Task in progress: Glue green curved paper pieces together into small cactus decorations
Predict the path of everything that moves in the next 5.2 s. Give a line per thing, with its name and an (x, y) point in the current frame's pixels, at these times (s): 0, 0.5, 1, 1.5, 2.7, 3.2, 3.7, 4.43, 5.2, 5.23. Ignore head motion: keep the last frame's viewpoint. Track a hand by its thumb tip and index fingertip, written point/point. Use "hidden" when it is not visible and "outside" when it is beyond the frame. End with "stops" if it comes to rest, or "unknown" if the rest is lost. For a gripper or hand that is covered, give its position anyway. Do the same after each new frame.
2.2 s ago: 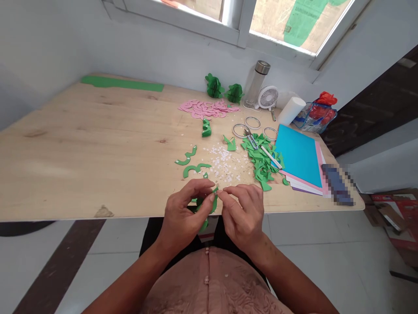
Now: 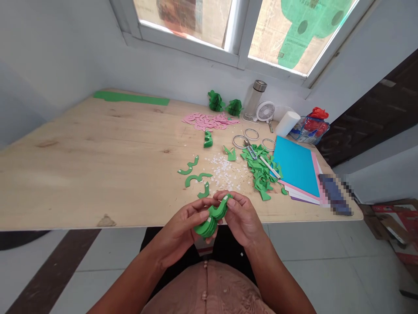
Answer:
stack of green curved paper pieces: (213, 218) (215, 221) (218, 223) (218, 221) (211, 212) (211, 203) (209, 205) (207, 208) (205, 212) (205, 212)
left hand: (212, 213)/(221, 206) (216, 218)/(217, 210) (216, 233)/(212, 213) (209, 227)/(207, 220) (210, 207)/(212, 204) (216, 194)/(214, 195) (212, 190)/(213, 193) (210, 197)/(212, 196) (205, 198)/(209, 201) (205, 198)/(209, 202)
right hand: (227, 201)/(221, 198) (227, 209)/(217, 197) (225, 214)/(221, 208) (223, 214)/(218, 208) (212, 206)/(206, 207) (212, 203)/(205, 201) (210, 200)/(203, 203) (208, 204)/(202, 208) (209, 207)/(203, 212) (209, 207)/(203, 213)

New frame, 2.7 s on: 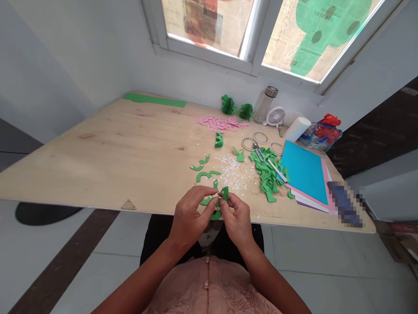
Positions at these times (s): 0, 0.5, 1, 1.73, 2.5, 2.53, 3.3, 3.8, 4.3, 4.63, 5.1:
stack of green curved paper pieces: (219, 204) (219, 197) (218, 198) (216, 201) (214, 203) (214, 203) (214, 204) (213, 203) (213, 204) (213, 205) (210, 210)
left hand: (218, 199)/(221, 197) (224, 189)/(222, 189) (220, 185)/(221, 188) (218, 190)/(221, 190) (215, 190)/(218, 194) (215, 190)/(218, 194) (215, 190)/(218, 193) (214, 191)/(216, 193) (214, 191)/(215, 195) (213, 192)/(214, 198) (210, 191)/(211, 194)
right hand: (220, 199)/(214, 200) (220, 197)/(214, 195) (218, 194)/(212, 196) (216, 197)/(211, 201) (217, 200)/(211, 205) (217, 201)/(211, 205) (217, 199)/(210, 203) (216, 199)/(210, 204) (216, 200)/(210, 206) (216, 200)/(210, 205) (212, 201)/(205, 203)

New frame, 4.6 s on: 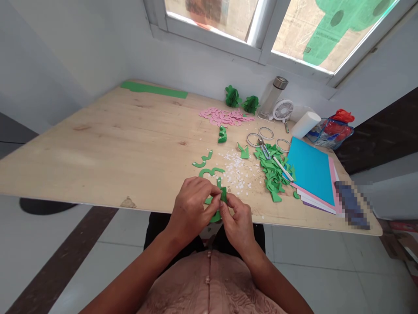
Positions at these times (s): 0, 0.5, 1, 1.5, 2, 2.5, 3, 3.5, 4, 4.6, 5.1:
stack of green curved paper pieces: (218, 208) (214, 213) (213, 218) (216, 223) (214, 227) (215, 216) (212, 215) (213, 214) stops
left hand: (218, 194)/(219, 200) (214, 192)/(216, 195) (221, 192)/(221, 191) (220, 197)/(225, 190) (222, 204)/(223, 204) (219, 202)/(221, 198) (216, 205)/(221, 199) (217, 205)/(221, 202) (217, 207)/(222, 201) (217, 206)/(223, 198) (219, 202)/(221, 195)
right hand: (221, 202)/(215, 207) (217, 203)/(210, 204) (214, 206)/(206, 206) (218, 209)/(207, 209) (216, 213)/(202, 217) (230, 201)/(226, 205) (218, 201)/(221, 207) (219, 200)/(219, 207) stops

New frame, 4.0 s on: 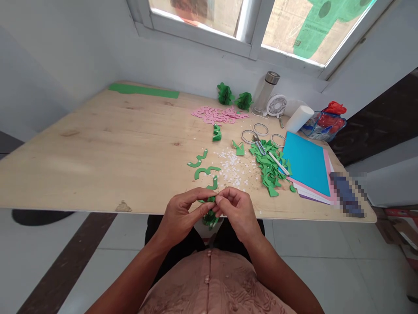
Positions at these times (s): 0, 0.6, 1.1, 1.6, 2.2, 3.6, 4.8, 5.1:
left hand: (212, 205)/(217, 198) (212, 204)/(218, 195) (214, 200)/(216, 192) stops

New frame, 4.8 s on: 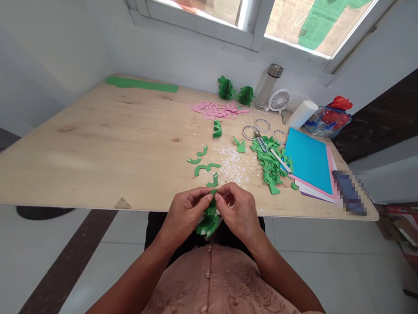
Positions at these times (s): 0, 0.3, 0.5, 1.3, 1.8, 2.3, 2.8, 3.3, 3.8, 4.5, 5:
stack of green curved paper pieces: (210, 217) (209, 217) (210, 214) (210, 215) (211, 211) (210, 213) (210, 211) (211, 209) (216, 212) (214, 212) (211, 208)
right hand: (219, 197)/(216, 198) (220, 195)/(217, 198) (219, 196)/(216, 199) (221, 196)/(219, 199) (221, 196)/(218, 197) (218, 197)/(216, 198) (219, 197)/(217, 197) (219, 197)/(218, 195) (223, 192)/(221, 194) (218, 192)/(216, 191) (216, 194)/(213, 190)

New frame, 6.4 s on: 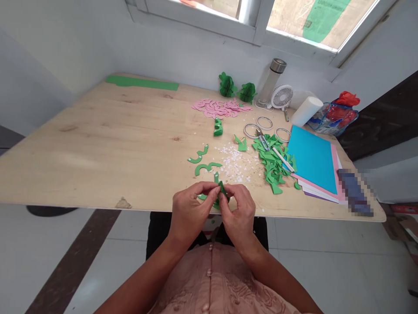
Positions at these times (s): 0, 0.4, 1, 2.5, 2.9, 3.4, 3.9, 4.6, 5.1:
stack of green curved paper pieces: (216, 197) (216, 199) (216, 201) (229, 202) (225, 198) (225, 198) (224, 197) (229, 202) (229, 202)
single green curved paper piece: (216, 177) (216, 177) (216, 177) (216, 177) (216, 177) (216, 177) (216, 177) (212, 187) (212, 189)
left hand: (219, 189)/(220, 190) (219, 189)/(220, 191) (219, 190)/(219, 190) (235, 193)/(236, 183) (230, 197)/(232, 182) (227, 201)/(233, 185) (227, 200)/(232, 183) (209, 187)/(209, 185) (207, 187)/(209, 188)
right hand: (225, 194)/(219, 191) (225, 195)/(220, 192) (224, 195)/(220, 192) (237, 189)/(238, 187) (235, 189)/(234, 186) (235, 189)/(234, 191) (230, 194)/(226, 190) (235, 190)/(233, 190) (235, 190)/(232, 191)

